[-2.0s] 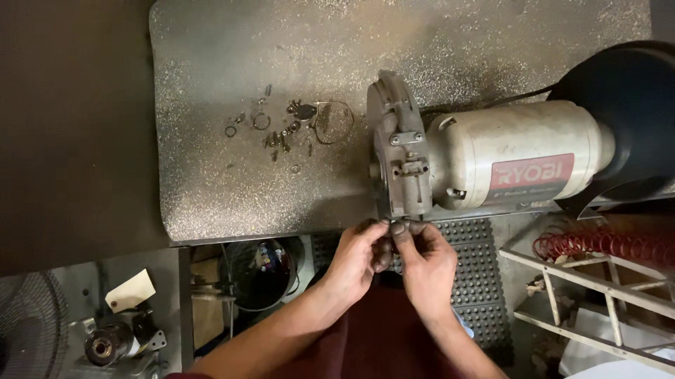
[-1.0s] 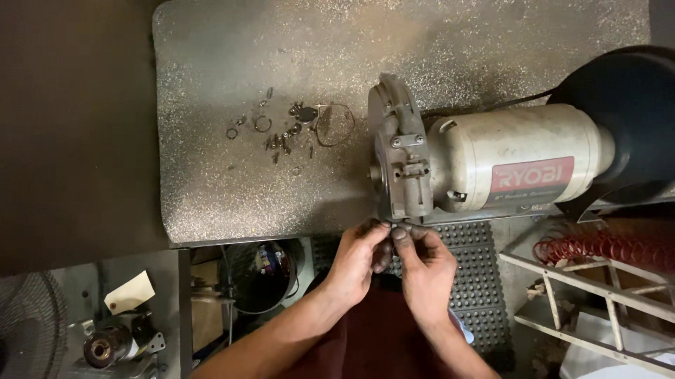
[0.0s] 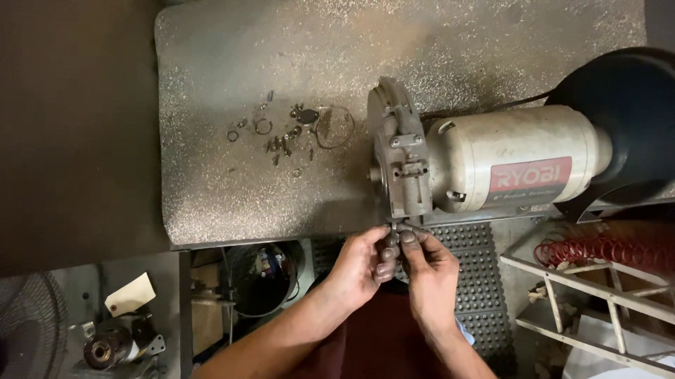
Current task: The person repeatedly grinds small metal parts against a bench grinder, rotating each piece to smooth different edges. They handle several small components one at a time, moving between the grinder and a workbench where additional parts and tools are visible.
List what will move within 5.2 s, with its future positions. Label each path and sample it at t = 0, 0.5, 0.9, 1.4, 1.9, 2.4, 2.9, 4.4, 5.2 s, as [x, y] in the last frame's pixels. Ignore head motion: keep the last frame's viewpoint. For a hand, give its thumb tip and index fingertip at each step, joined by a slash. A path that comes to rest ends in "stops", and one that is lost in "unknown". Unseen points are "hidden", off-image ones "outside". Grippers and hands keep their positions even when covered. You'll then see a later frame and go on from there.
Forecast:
hollow hex metal fitting: [394, 225] [394, 226] [396, 238] [396, 265] [399, 269] [392, 270] [389, 282] [396, 224] [399, 263]
left hand: [387, 228]/[389, 241] [390, 229]/[384, 243] [390, 236]/[386, 254] [387, 273]/[382, 255] [390, 280]/[392, 256] [387, 282]/[390, 260] [383, 287]/[387, 279] [390, 230]/[387, 234] [390, 271]/[390, 264]
right hand: [405, 237]/[398, 232] [406, 235]/[396, 235] [410, 247]/[400, 243] [401, 277]/[402, 264] [414, 271]/[407, 287] [405, 272]/[403, 284] [400, 284]/[394, 287] [402, 231]/[399, 232] [412, 275]/[411, 267]

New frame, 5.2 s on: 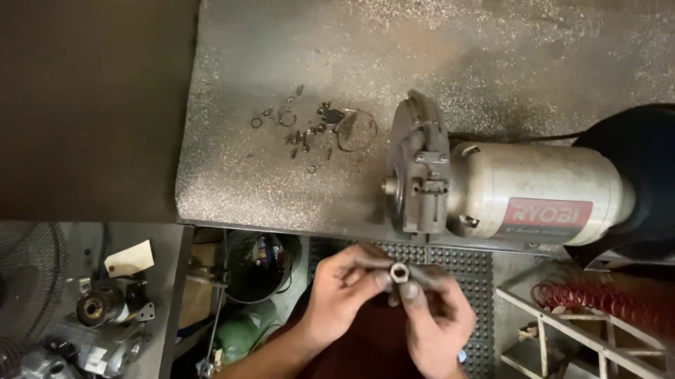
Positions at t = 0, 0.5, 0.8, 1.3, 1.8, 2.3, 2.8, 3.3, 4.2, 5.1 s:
hollow hex metal fitting: [399, 273] [334, 276] [240, 274] [170, 290] [286, 200] [323, 199] [240, 206] outside outside hidden
small metal bolt: hidden hidden hidden hidden hidden [285, 135] [201, 211] hidden hidden hidden
left hand: [389, 279]/[390, 272] [318, 289]/[318, 260] [216, 286]/[219, 266] [144, 307]/[140, 291] [275, 207]/[271, 196] [292, 156]/[289, 144] [201, 212]/[206, 206] outside outside outside
right hand: [409, 286]/[409, 279] [349, 290]/[350, 265] [262, 282]/[259, 264] [201, 280]/[194, 284] [304, 196]/[300, 198] [319, 200]/[318, 190] [245, 213]/[239, 195] [98, 377]/[97, 371] outside outside

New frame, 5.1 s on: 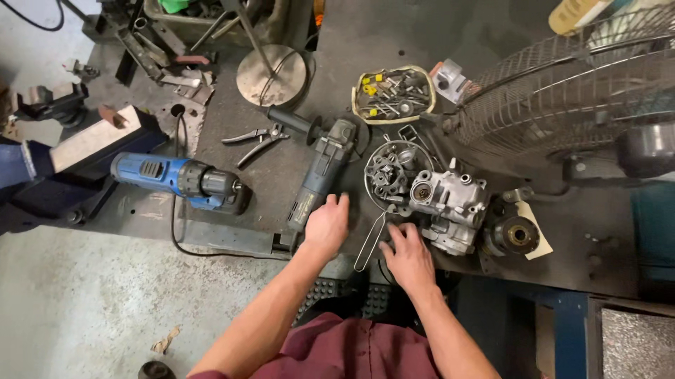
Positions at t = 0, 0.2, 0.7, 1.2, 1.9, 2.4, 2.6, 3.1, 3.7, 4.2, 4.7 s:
small metal bolt: hidden hidden hidden hidden [410, 272] [506, 342] outside outside outside outside outside
left hand: [340, 218]/[343, 197] [347, 210]/[350, 205] [344, 217]/[347, 208] [374, 189]/[378, 184] [409, 275]/[420, 265] [523, 355]/[525, 345] outside outside outside outside outside
right hand: [380, 245]/[389, 225] [384, 246]/[403, 237] [392, 174]/[394, 165] [387, 242]/[387, 236] [413, 276]/[410, 267] [507, 347]/[497, 330] outside outside outside outside outside

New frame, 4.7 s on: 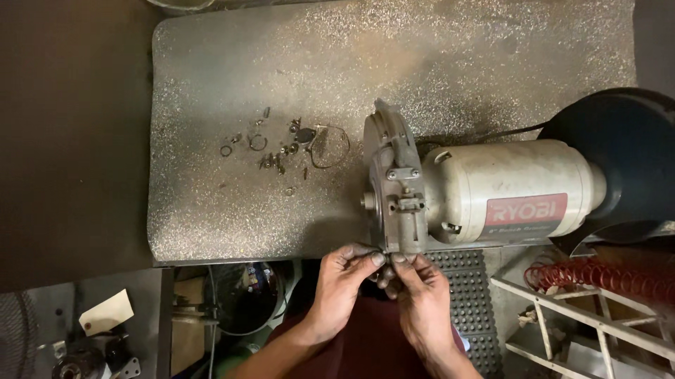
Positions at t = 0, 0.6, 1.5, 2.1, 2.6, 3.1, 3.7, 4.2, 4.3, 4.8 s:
right hand: [395, 259]/[392, 264] [395, 258]/[393, 265] [392, 260]/[391, 262] [389, 262]/[389, 263] [390, 262]/[392, 262] [391, 261]/[390, 257] [389, 260]/[392, 262] [389, 260]/[392, 264] [391, 266]/[394, 261] [390, 272]/[392, 271]

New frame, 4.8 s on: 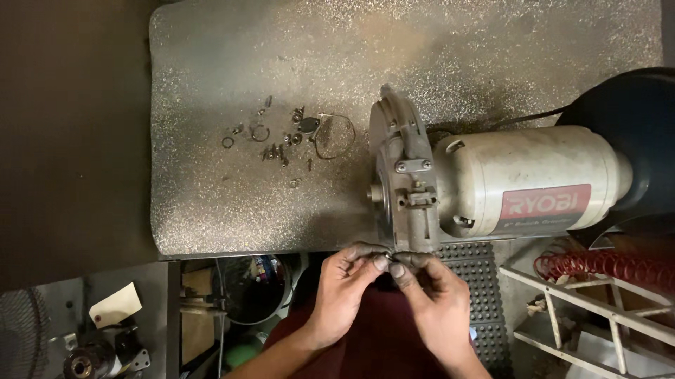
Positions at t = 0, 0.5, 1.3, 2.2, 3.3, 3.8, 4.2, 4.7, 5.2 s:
small metal bolt: [389, 257] [391, 248] [391, 249] [390, 250] [391, 253] [391, 255] [395, 256] [396, 256] [390, 276]
left hand: [385, 262]/[390, 248] [387, 254]/[389, 255] [387, 252]/[386, 254] [384, 248]/[387, 255] [387, 252]/[389, 255] [388, 253]/[389, 248] [390, 258]/[389, 251] [392, 256]/[390, 252] [387, 281]/[389, 270]
right hand: [396, 269]/[398, 267] [396, 252]/[394, 262] [396, 253]/[397, 261] [394, 251]/[401, 262] [394, 254]/[393, 255] [397, 258]/[399, 247] [401, 260]/[400, 252] [401, 258]/[399, 243] [398, 283]/[400, 275]

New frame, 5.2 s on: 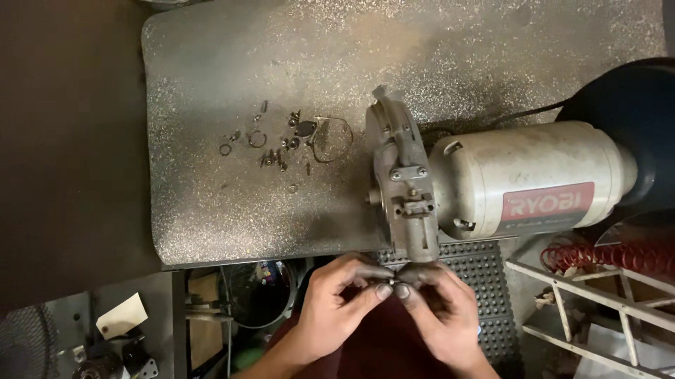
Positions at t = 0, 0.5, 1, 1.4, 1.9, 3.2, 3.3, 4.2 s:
small metal bolt: [392, 281] [397, 265] [386, 258] [339, 256] [179, 301] outside hidden hidden
small silver-headed bolt: hidden hidden hidden hidden hidden outside outside [216, 340]
left hand: [389, 287]/[390, 276] [392, 273]/[393, 264] [380, 262]/[381, 260] [331, 260]/[334, 250] [182, 306]/[186, 292] outside outside [213, 339]/[212, 344]
right hand: [401, 288]/[403, 279] [403, 270]/[405, 277] [396, 271]/[397, 276] [348, 260]/[348, 266] [284, 148]/[286, 138] outside outside [217, 349]/[215, 343]

